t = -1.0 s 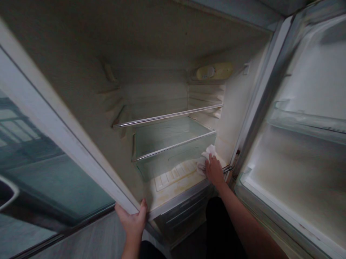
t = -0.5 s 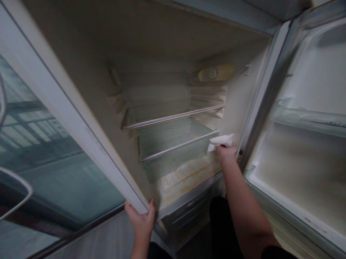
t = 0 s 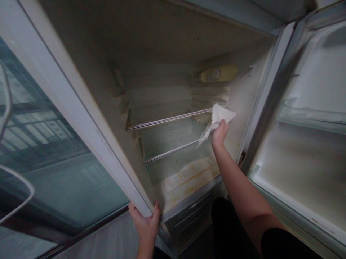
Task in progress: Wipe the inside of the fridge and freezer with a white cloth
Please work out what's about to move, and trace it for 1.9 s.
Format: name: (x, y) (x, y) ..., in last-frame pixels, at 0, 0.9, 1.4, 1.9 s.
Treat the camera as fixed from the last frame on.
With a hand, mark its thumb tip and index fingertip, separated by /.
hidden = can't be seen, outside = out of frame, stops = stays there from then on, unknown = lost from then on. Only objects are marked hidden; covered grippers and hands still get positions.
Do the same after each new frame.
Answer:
white cloth: (218, 119) (154, 133) (184, 125) (195, 129)
right hand: (223, 119)/(217, 116) (141, 135)/(140, 134) (183, 124)/(185, 123) (194, 128)/(199, 127)

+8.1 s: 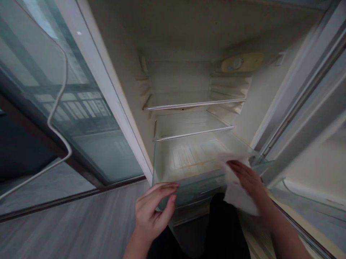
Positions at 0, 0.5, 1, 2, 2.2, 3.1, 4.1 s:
white cloth: (239, 189) (218, 180) stops
clear plastic crisper drawer: (205, 169) (201, 167) (201, 167) (201, 165) stops
left hand: (172, 197)/(179, 194) (170, 197)/(177, 195) (169, 200)/(177, 190) (168, 201)/(174, 188) (168, 202)/(173, 189) (168, 202)/(175, 190) (166, 203)/(175, 194)
right hand: (234, 185)/(230, 175) (221, 186)/(218, 180) (221, 188)/(218, 181) (221, 188)/(219, 184) stops

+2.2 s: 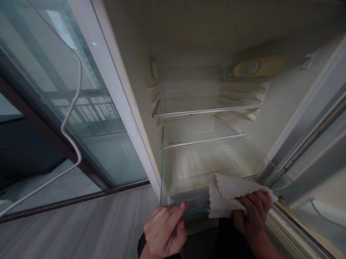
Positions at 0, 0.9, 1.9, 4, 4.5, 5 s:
white cloth: (234, 194) (233, 195) (233, 194) hidden hidden (242, 222)
left hand: (179, 222)/(186, 208) (179, 222)/(188, 209) (178, 224)/(187, 213) outside (169, 187)/(160, 173) (164, 169)/(156, 165)

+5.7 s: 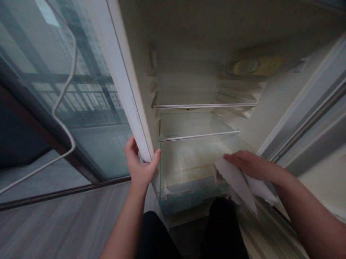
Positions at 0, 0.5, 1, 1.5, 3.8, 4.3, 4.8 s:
white cloth: (241, 183) (175, 180) (171, 149) (187, 143) (215, 148) (184, 165) hidden
right hand: (223, 155)/(229, 170) (168, 188)/(170, 186) (167, 155)/(163, 147) (190, 144)/(180, 139) (221, 154)/(215, 151) (190, 171)/(189, 168) unknown

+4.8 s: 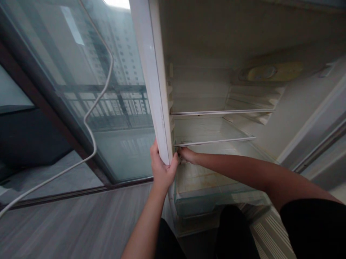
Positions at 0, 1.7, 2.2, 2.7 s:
white cloth: hidden (258, 183) (240, 157) (253, 164)

